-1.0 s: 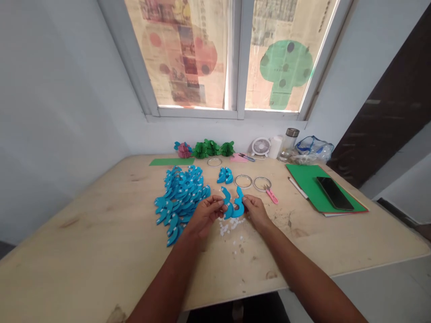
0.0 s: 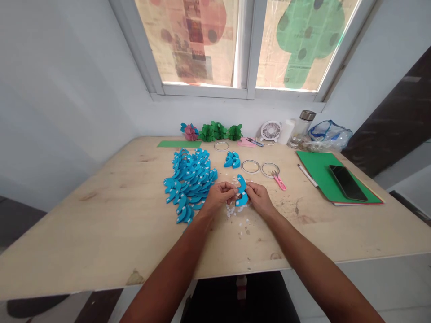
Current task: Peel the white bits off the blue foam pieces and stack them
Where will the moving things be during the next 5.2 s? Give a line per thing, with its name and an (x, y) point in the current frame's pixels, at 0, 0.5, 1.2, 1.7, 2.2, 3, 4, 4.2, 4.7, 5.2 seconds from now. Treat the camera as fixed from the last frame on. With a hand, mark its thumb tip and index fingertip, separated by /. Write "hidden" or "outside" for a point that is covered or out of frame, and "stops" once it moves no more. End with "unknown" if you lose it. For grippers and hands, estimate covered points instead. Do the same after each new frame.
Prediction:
left hand: (241, 190)/(236, 193) (240, 191)/(236, 193) (241, 191)/(236, 190) (241, 191)/(237, 187) (240, 191)/(238, 187) (240, 190)/(238, 189) (241, 186)/(237, 190) (239, 186)/(236, 191) (237, 186)/(232, 179) (234, 184)/(229, 180)

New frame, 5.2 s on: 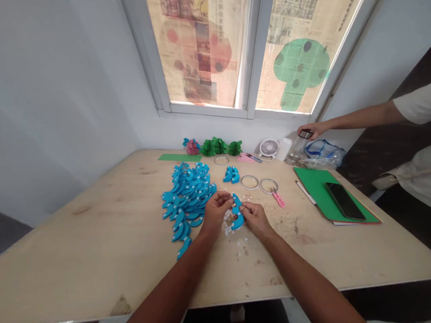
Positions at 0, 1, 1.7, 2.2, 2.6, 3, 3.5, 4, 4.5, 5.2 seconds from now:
blue curved foam pieces with white bits: (237, 212) (238, 216) (239, 217) (239, 217) (240, 216) (239, 216) (239, 217) (238, 220) stops
left hand: (234, 201)/(229, 197) (239, 205)/(233, 199) (240, 204)/(235, 200) (240, 204)/(235, 200) (240, 205)/(235, 200) (240, 205)/(238, 201) (240, 205)/(236, 200) (236, 201)/(235, 200) (237, 202)/(234, 203) (238, 203)/(237, 203)

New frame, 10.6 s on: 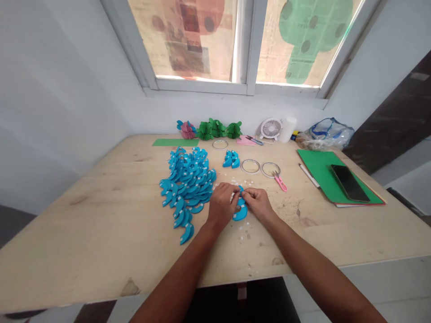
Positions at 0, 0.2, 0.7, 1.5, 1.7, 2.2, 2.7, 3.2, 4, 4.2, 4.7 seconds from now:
left hand: (237, 193)/(240, 192) (237, 193)/(240, 191) (237, 193)/(239, 194) (241, 193)/(237, 188) (241, 194)/(236, 190) (235, 192)/(232, 191) (238, 195)/(233, 193) (238, 197)/(233, 190) (234, 193)/(232, 190) (238, 192)/(235, 189) (245, 200)/(239, 197)

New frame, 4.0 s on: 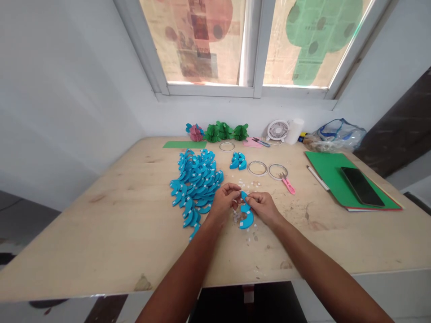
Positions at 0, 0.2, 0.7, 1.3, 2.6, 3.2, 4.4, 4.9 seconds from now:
blue curved foam pieces with white bits: (246, 211) (249, 207) (253, 200) (250, 195) (252, 192) stops
left hand: (242, 194)/(239, 191) (245, 193)/(242, 191) (252, 201)/(247, 198) (247, 197)/(243, 195) (248, 197)/(249, 197) (250, 198)/(251, 200) (248, 196)/(248, 199) (247, 194)/(247, 189)
right hand: (245, 198)/(245, 207) (248, 194)/(250, 205) (254, 190)/(253, 198) (253, 190)/(251, 199) (254, 191)/(255, 201) (254, 192)/(258, 203) (257, 190)/(255, 198) (255, 191)/(256, 202)

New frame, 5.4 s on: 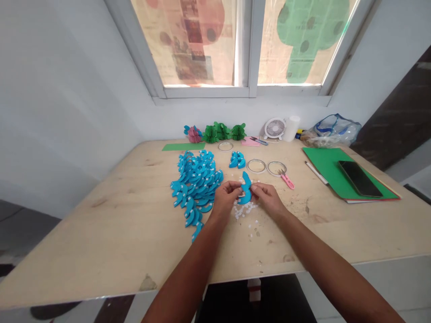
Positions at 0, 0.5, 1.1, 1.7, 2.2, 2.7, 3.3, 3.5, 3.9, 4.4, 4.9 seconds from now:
blue curved foam pieces with white bits: (246, 189) (246, 185) (249, 183) (254, 178) stops

